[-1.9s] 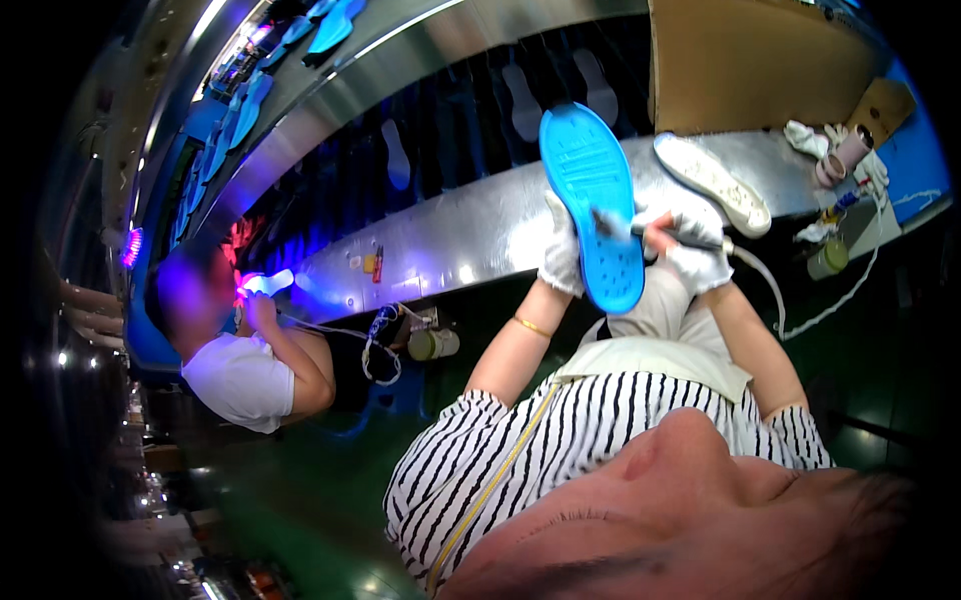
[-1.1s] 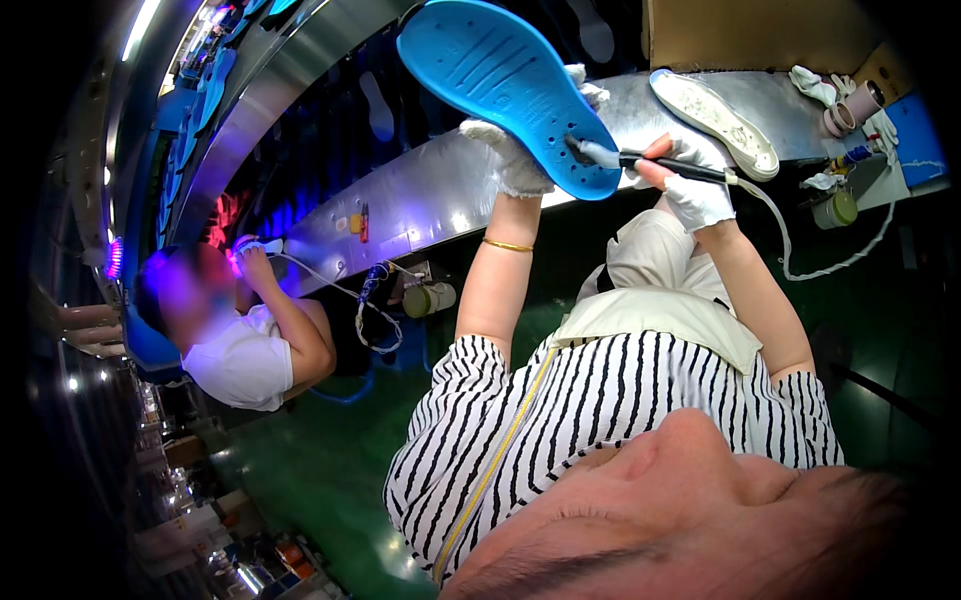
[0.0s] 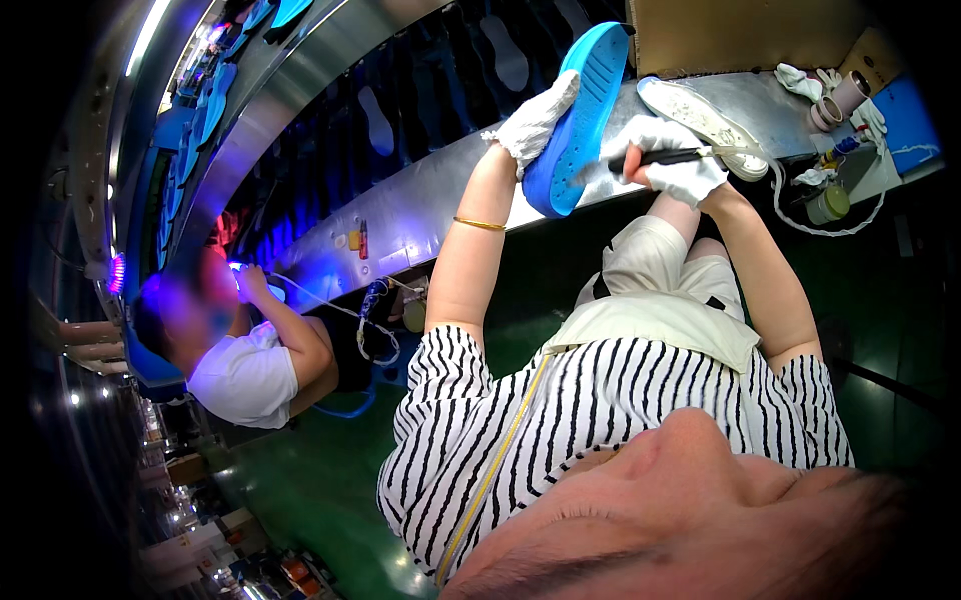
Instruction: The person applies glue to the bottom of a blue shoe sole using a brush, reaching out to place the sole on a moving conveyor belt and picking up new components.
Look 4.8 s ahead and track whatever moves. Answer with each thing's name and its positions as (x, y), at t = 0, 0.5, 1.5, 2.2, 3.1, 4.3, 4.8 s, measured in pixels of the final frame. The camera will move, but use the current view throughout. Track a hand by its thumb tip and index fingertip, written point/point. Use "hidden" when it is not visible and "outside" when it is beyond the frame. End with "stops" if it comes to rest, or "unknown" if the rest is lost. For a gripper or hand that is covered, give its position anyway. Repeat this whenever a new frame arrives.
black glue brush with hose: (649, 159) (667, 134) (642, 180) (637, 187) (642, 184) (636, 179) (654, 170)
blue shoe sole: (577, 120) (523, 127) (585, 158) (562, 108) (563, 71) (607, 78) (642, 120)
left hand: (572, 77)/(584, 94) (466, 89)/(538, 82) (526, 125)/(581, 111) (511, 133)/(577, 100) (498, 97)/(569, 64) (540, 67)/(584, 77) (608, 84)/(628, 107)
right hand: (636, 182)/(633, 176) (648, 144)/(660, 132) (624, 188)/(623, 173) (620, 193)/(625, 181) (628, 195)/(629, 185) (626, 190)/(626, 185) (643, 185)/(644, 178)

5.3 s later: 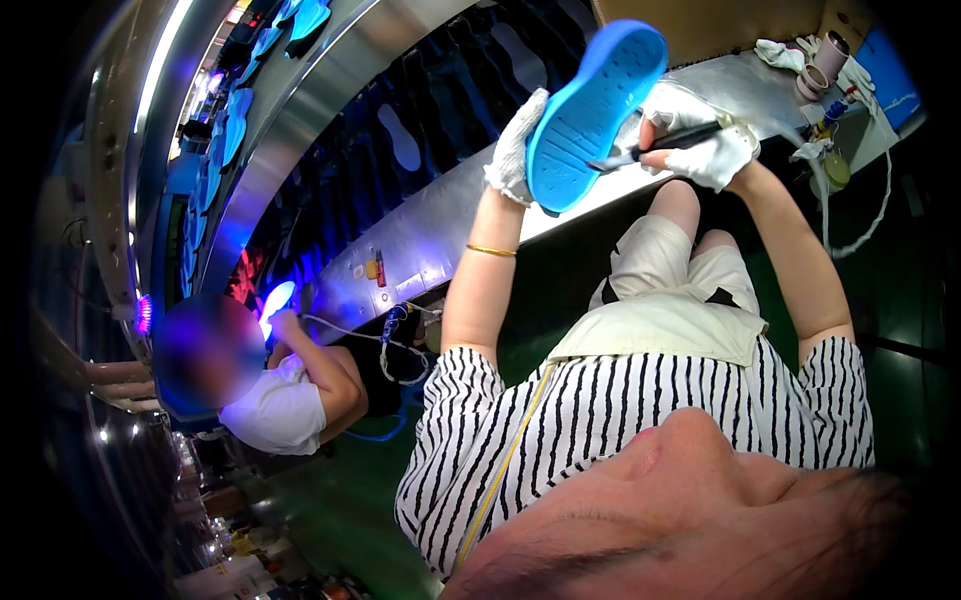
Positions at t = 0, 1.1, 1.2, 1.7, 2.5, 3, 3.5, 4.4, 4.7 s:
black glue brush with hose: (661, 144) (631, 126) (640, 114) (643, 153) (644, 74) (621, 185) (735, 114) (703, 150) (685, 156)
blue shoe sole: (595, 114) (569, 118) (569, 118) (558, 115) (582, 137) (563, 128) outside hidden hidden
blue shoe sole: (309, 18) (309, 18) (309, 18) (309, 18) (309, 18) (309, 18) (309, 18) (287, 54) (511, 245)
left hand: (534, 93)/(586, 102) (524, 128)/(567, 106) (524, 126)/(567, 103) (508, 121)/(560, 102) (522, 138)/(602, 120) (506, 138)/(558, 121) outside (218, 127)/(238, 91) (410, 129)/(457, 167)
right hand: (650, 165)/(652, 155) (600, 120)/(604, 116) (607, 116)/(609, 114) (641, 160)/(634, 154) (617, 84)/(618, 80) (620, 193)/(612, 187) (702, 106)/(715, 99) (683, 151)/(691, 132) (669, 159)/(678, 141)

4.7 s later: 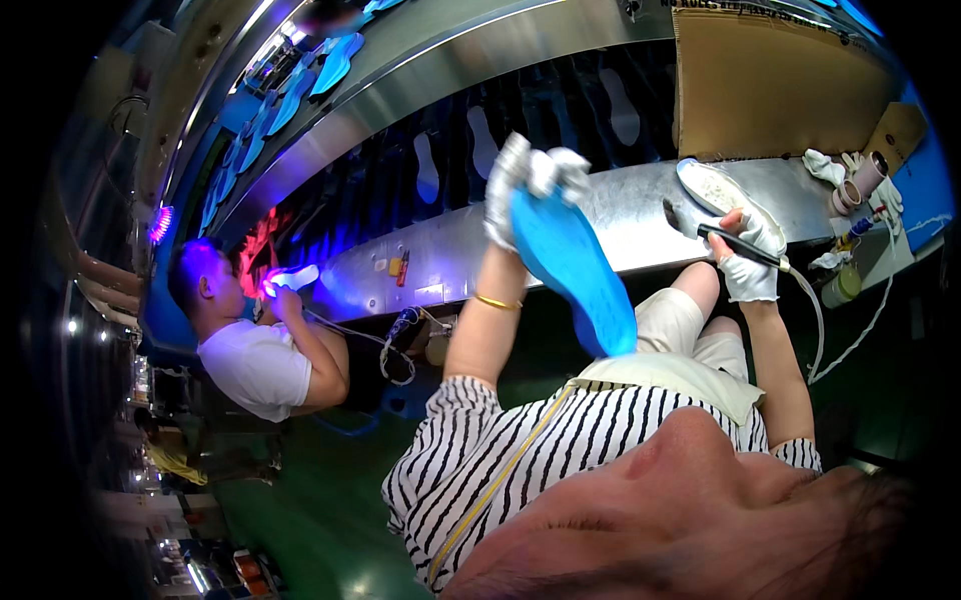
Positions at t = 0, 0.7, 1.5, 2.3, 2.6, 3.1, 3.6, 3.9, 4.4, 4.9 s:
black glue brush with hose: (727, 238) (658, 252) (684, 281) (667, 268) (668, 256) (661, 252) (660, 255) (674, 234) (697, 221) (688, 237)
blue shoe sole: (577, 270) (638, 269) (623, 276) (566, 194) (566, 185) (621, 185) (612, 197) (613, 195) (594, 227) (647, 251)
left hand: (507, 144)/(539, 190) (574, 217)/(627, 205) (577, 246)/(643, 252) (515, 215)/(586, 169) (508, 212)/(592, 157) (590, 166)/(628, 177) (606, 150)/(623, 171) (607, 144)/(624, 171) (553, 180)/(612, 186) (603, 208)/(641, 202)
right hand: (712, 239)/(724, 224) (640, 240)/(646, 230) (666, 291)/(668, 281) (649, 273)/(650, 267) (652, 267)/(658, 256) (652, 272)/(651, 261) (652, 272)/(650, 262) (665, 247)/(663, 240) (676, 222)/(685, 212) (664, 237)/(671, 222)

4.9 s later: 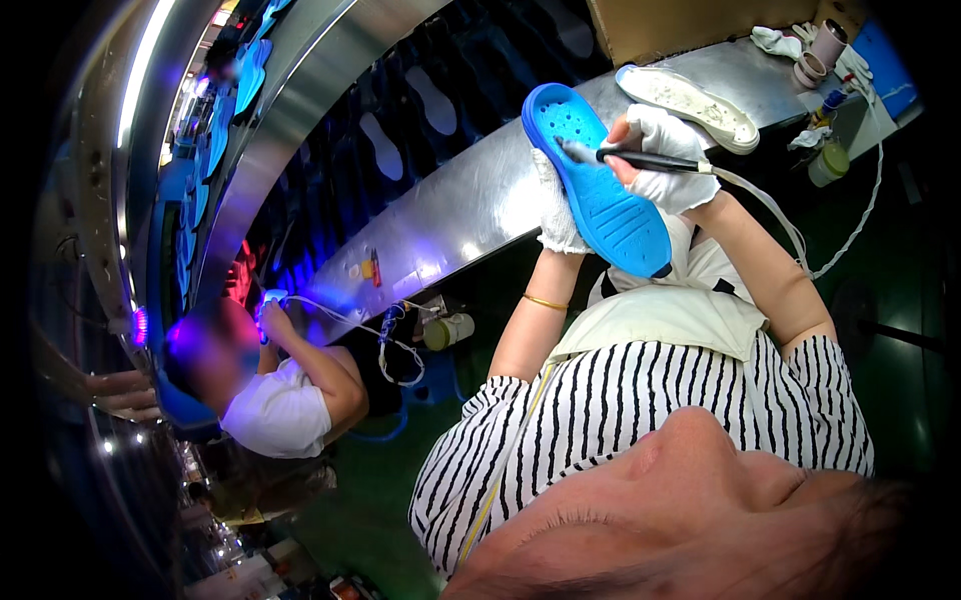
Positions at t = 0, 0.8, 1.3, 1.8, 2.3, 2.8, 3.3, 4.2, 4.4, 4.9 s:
black glue brush with hose: (637, 157) (633, 156) (628, 169) (622, 188) (637, 196) (625, 175) (636, 157) (627, 180) (630, 171) (608, 154)
blue shoe sole: (598, 183) (550, 156) (525, 116) (518, 107) (517, 100) (533, 98) (599, 115) (547, 88) (543, 101) (555, 114)
left hand: (535, 151)/(579, 130) (483, 158)/(533, 119) (484, 149)/(526, 101) (461, 137)/(520, 86) (460, 119)/(526, 81) (473, 103)/(533, 81) (548, 86)/(578, 102) (491, 106)/(554, 78) (488, 122)/(547, 90) (509, 138)/(551, 106)
right hand: (609, 165)/(612, 148) (609, 166)/(612, 155) (605, 183)/(606, 176) (607, 201)/(607, 192) (621, 213)/(620, 201) (610, 199)/(610, 187) (623, 188)/(617, 180) (599, 188)/(604, 178) (597, 187)/(603, 183) (595, 165)/(597, 157)

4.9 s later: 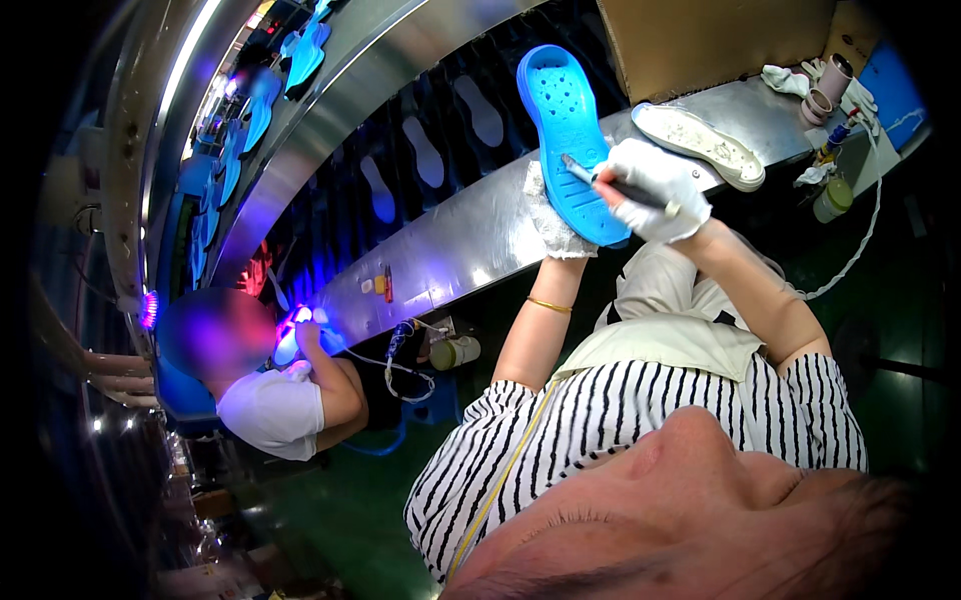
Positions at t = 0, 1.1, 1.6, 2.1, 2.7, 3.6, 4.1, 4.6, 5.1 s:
black glue brush with hose: (619, 186) (627, 212) (647, 189) (682, 172) (685, 182) (680, 190) (626, 179) (628, 232) (653, 260)
blue shoe sole: (572, 147) (564, 163) (547, 142) outside outside hidden hidden hidden hidden
blue shoe sole: hidden hidden hidden (253, 104) (271, 94) (558, 291) (606, 238) (584, 234) (594, 236)
left hand: (528, 167)/(569, 139) (517, 170)/(570, 153) (489, 150)/(549, 130) (357, 6)/outside (331, 71)/(317, 70) (477, 160)/(542, 163) (536, 193)/(590, 164) (513, 194)/(573, 172) (543, 228)/(600, 210)
right hand: (606, 196)/(609, 189) (622, 220)/(620, 205) (647, 191)/(640, 188) (666, 176)/(669, 167) (669, 189)/(673, 180) (657, 195)/(662, 177) (610, 186)/(615, 171) (612, 246)/(608, 229) (639, 263)/(642, 253)

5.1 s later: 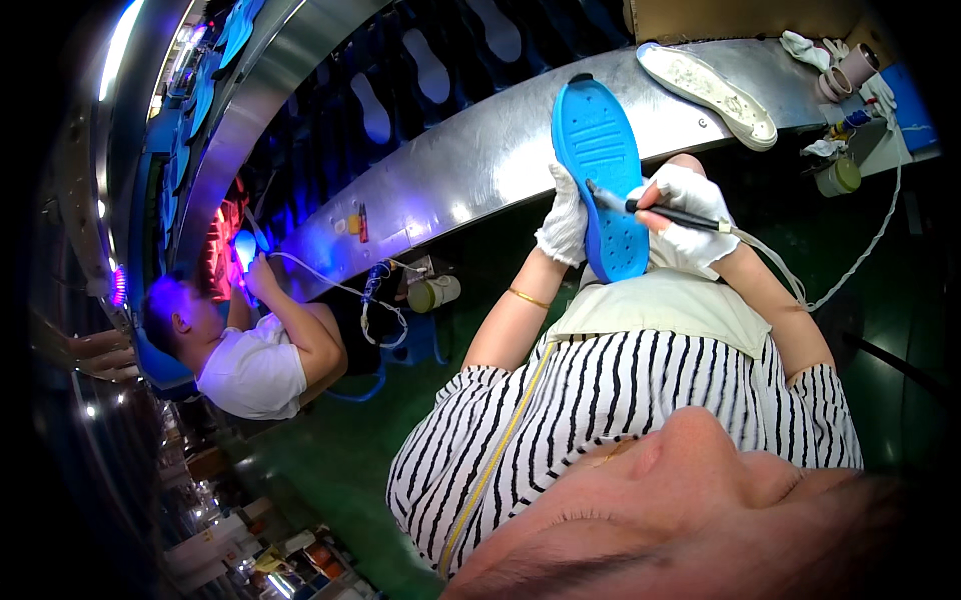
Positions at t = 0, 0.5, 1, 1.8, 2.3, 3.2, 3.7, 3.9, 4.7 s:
black glue brush with hose: (661, 211) (648, 185) (643, 171) (637, 150) (655, 142) (647, 142) (627, 170) (637, 183) (629, 191)
blue shoe sole: (602, 180) (521, 126) (533, 89) (580, 99) (558, 93) (616, 156) (580, 125) (563, 122) (554, 79)
left hand: (540, 165)/(602, 150) (476, 134)/(548, 81) (453, 123)/(568, 59) (566, 47)/(593, 76) (528, 41)/(559, 59) (558, 121)/(604, 112) (514, 102)/(564, 82) (495, 103)/(553, 78) (487, 110)/(540, 58)
right hand: (645, 213)/(650, 203) (627, 205)/(627, 191) (631, 188)/(631, 174) (635, 172)/(630, 161) (653, 154)/(646, 144) (625, 138)/(633, 120) (617, 178)/(617, 160) (624, 186)/(621, 168) (611, 196)/(617, 186)

